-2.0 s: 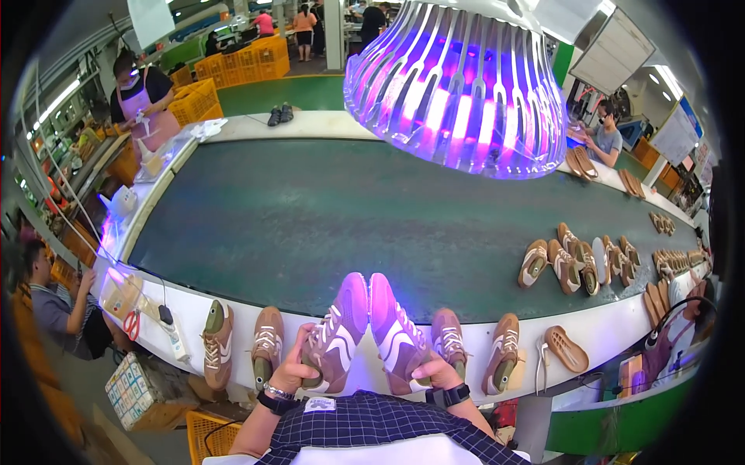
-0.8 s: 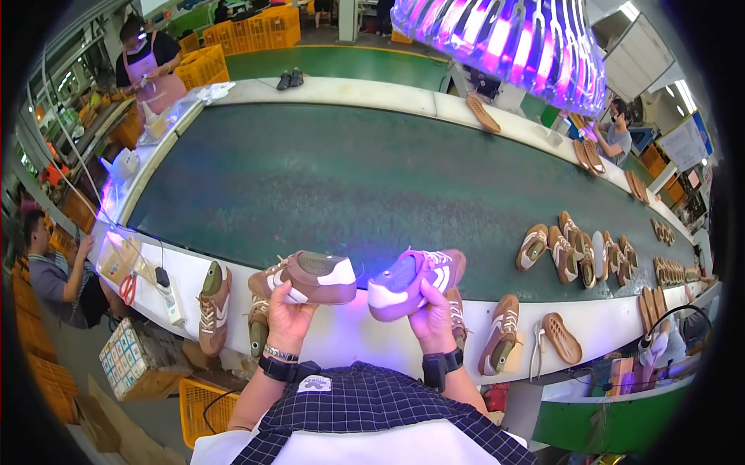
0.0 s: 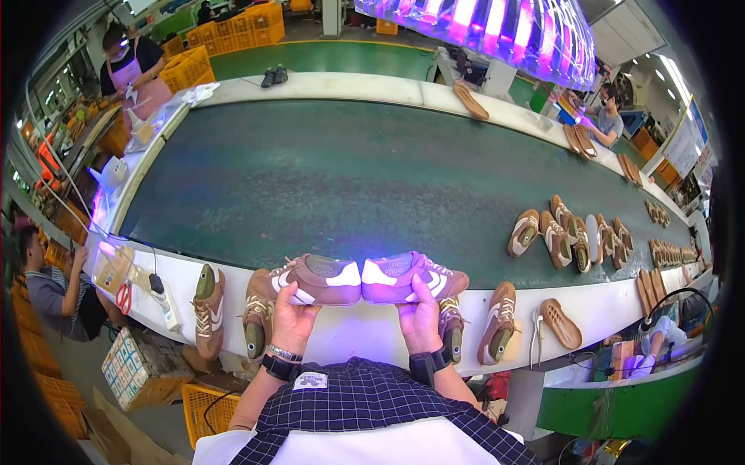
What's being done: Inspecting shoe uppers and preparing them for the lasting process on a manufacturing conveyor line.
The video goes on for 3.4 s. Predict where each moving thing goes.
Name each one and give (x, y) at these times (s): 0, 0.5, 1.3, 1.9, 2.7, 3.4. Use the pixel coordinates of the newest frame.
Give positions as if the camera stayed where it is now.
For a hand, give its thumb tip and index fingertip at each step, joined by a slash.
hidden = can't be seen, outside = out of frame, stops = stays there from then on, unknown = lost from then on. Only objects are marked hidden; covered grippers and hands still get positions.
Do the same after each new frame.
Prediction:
brown sneaker with white stripe: (306, 280) (311, 296) (325, 310) (295, 318) (306, 307) (306, 307)
brown sneaker with white stripe: (413, 279) (401, 295) (402, 309) (396, 328) (410, 318) (417, 307)
brown sneaker with white stripe: (523, 232) (523, 232) (523, 232) (515, 231) (363, 280) (301, 295)
left hand: (296, 284)/(300, 270) (287, 290)/(302, 277) (316, 334)/(293, 298) (266, 340)/(259, 321) (340, 265)/(360, 260) (286, 294)/(314, 284)
right hand: (417, 277)/(418, 265) (415, 289)/(409, 277) (410, 333)/(418, 311) (502, 236)/(523, 240) (429, 304)/(424, 290) (398, 351)/(417, 313)

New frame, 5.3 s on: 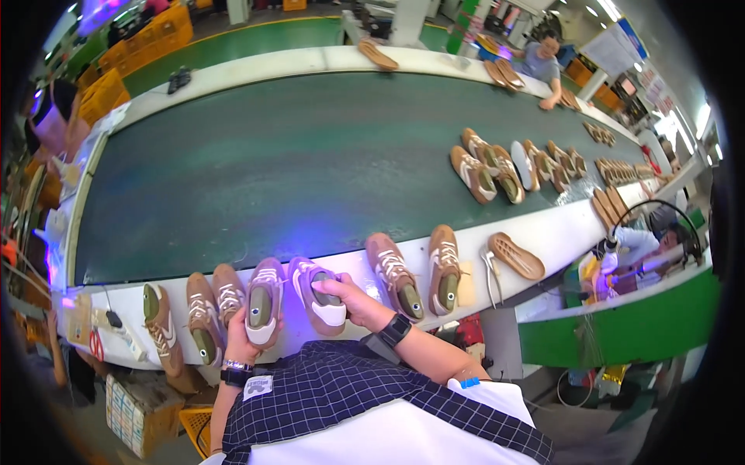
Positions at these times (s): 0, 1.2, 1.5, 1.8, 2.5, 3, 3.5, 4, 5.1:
brown sneaker with white stripe: (317, 295) (316, 290) (318, 301) (321, 299) (332, 280) (335, 279) (340, 278) (336, 276) (356, 277)
brown sneaker with white stripe: (264, 302) (261, 281) (261, 281) (261, 281) (261, 281) (271, 304) (293, 301) (282, 298) (263, 289)
left hand: (246, 302)/(266, 297) (315, 313)/(303, 258) (314, 320)/(305, 270) (317, 316)/(312, 270) (328, 317)/(324, 282) (274, 317)/(256, 294) (298, 345)/(280, 302) (272, 331)/(268, 296) (318, 298)/(309, 276)
right hand: (316, 281)/(324, 279) (320, 314)/(322, 264) (322, 321)/(319, 273) (325, 317)/(323, 271) (355, 270)/(323, 278) (351, 274)/(322, 282) (346, 297)/(327, 289) (351, 305)/(326, 281) (376, 291)/(360, 290)

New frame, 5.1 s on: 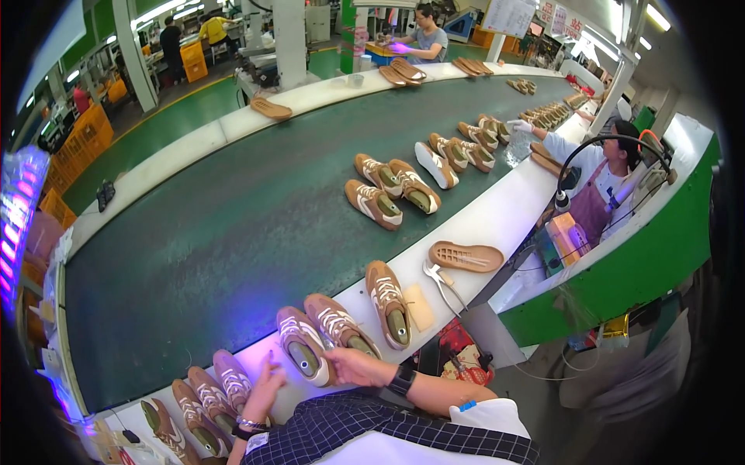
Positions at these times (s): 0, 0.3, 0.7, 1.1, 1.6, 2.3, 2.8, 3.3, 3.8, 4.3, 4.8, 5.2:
brown sneaker with white stripe: (372, 205) (372, 205) (366, 203) (319, 246) (241, 349) (234, 370) (236, 366) (223, 376) (221, 386) (252, 401) (268, 372) (269, 370)
brown sneaker with white stripe: (377, 174) (377, 174) (377, 174) (377, 174) (377, 174) (377, 174) (377, 174) (377, 174) (377, 174) (377, 174) (377, 174) (353, 176)
left hand: (281, 374)/(267, 355) (307, 372)/(292, 355) (309, 375)/(302, 364) (269, 334)/(265, 327) (226, 347)/(248, 333) (222, 359)/(236, 344) (233, 372)/(253, 374) (206, 374)/(220, 339) (205, 375)/(240, 358) (265, 397)/(252, 362) (285, 391)/(268, 368) (293, 394)/(244, 376)
right hand: (327, 350)/(314, 354) (363, 262)/(365, 260) (374, 217)/(385, 206) (327, 249)/(324, 257) (284, 354)/(267, 349) (256, 398)/(231, 345) (252, 389)/(231, 338) (238, 390)/(225, 356) (235, 399)/(223, 374) (266, 415)/(235, 373) (320, 281)/(319, 271) (358, 204)/(364, 193)

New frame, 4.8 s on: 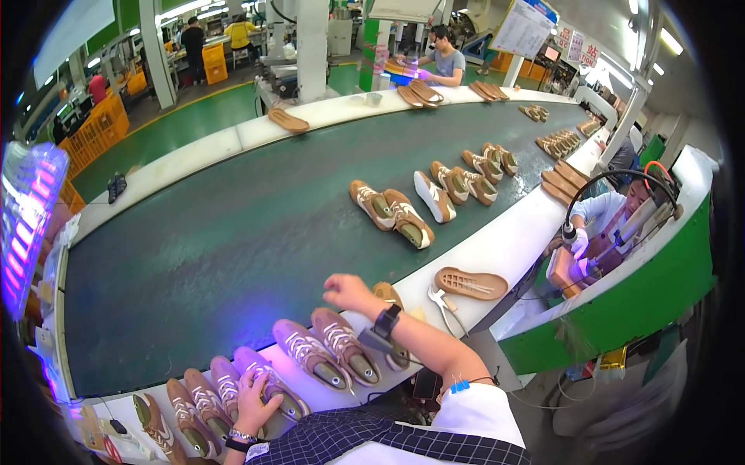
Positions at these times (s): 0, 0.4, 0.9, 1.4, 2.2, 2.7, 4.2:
brown sneaker with white stripe: (268, 381) (267, 382) (267, 391) (252, 375) (193, 388) (210, 379) (202, 376)
brown sneaker with white stripe: (371, 205) (367, 197) (364, 205) (338, 258) (210, 368) (224, 365) (263, 347)
left hand: (282, 401)/(267, 376) (290, 404)/(243, 382) (291, 416)/(271, 403) (260, 409)/(264, 397) (207, 428)/(187, 386) (196, 391)/(198, 364) (201, 379)/(203, 370)
right hand: (327, 296)/(327, 286) (371, 222)/(378, 211) (367, 226)/(377, 214) (356, 267)/(349, 261) (266, 392)/(250, 350) (255, 351)/(238, 345) (272, 347)/(271, 329)

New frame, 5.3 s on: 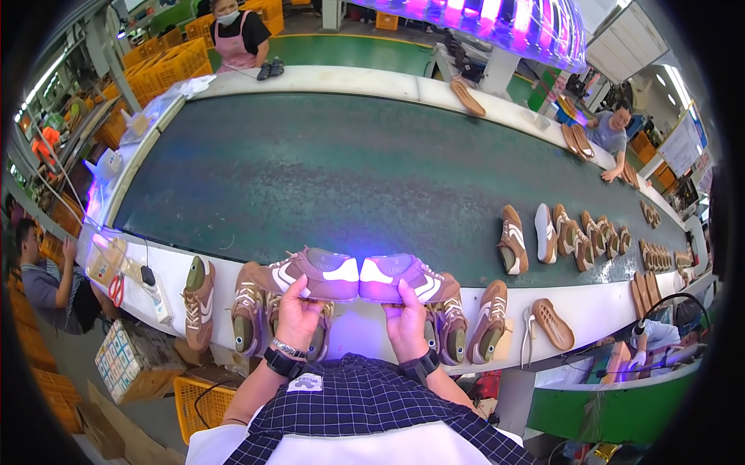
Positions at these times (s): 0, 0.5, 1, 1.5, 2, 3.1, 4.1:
brown sneaker with white stripe: (307, 274) (305, 274) (302, 274) (309, 251) (274, 213) stops
brown sneaker with white stripe: (409, 280) (413, 280) (418, 280) (394, 291) (376, 296) (332, 125) (332, 125)
brown sneaker with white stripe: (513, 239) (513, 239) (513, 239) (513, 239) (513, 239) (487, 238) (358, 275)
left hand: (304, 276)/(307, 269) (305, 278)/(305, 267) (306, 278)/(302, 262) (292, 243)/(316, 234) (276, 260)/(268, 251) (318, 282)/(320, 279) (337, 268)/(362, 266)
right hand: (402, 282)/(403, 271) (404, 287)/(408, 271) (404, 288)/(414, 269) (416, 301)/(387, 292) (393, 293)/(367, 298) (481, 259)/(498, 250) (375, 292)/(354, 285)

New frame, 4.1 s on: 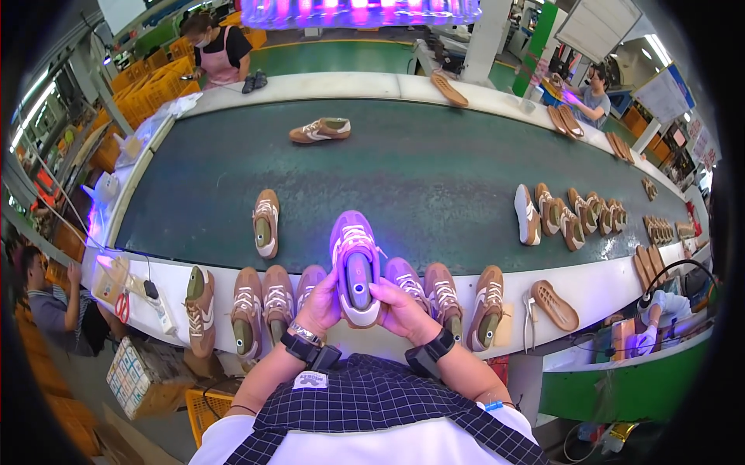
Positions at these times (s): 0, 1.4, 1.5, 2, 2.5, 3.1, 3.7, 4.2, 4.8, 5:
brown sneaker with white stripe: (355, 267) (363, 298) (364, 297) (339, 303) (338, 306) (369, 270) (352, 277) (378, 258) (343, 298) (324, 306)
brown shoe upper with white underside: (527, 215) (527, 215) (532, 207) (523, 210) (487, 213) hidden hidden hidden hidden hidden
brown sneaker with white stripe: (547, 209) (547, 209) (547, 209) (547, 209) (547, 209) (547, 209) (538, 207) (519, 216) (414, 285) (393, 295)
left hand: (335, 264)/(361, 261) (354, 328)/(336, 298) (355, 328)/(337, 298) (332, 334)/(306, 305) (320, 326)/(310, 306) (327, 270)/(353, 267) (318, 277)/(346, 284) (340, 263)/(373, 268) (319, 303)/(355, 310) (311, 310)/(345, 322)
right hand: (373, 283)/(353, 278) (498, 227)/(516, 223) (505, 228)/(525, 225) (505, 232)/(530, 228) (476, 242)/(479, 230) (472, 248)/(483, 229) (535, 222)/(546, 221) (519, 228)/(515, 227) (436, 329)/(416, 290) (419, 341)/(398, 300)

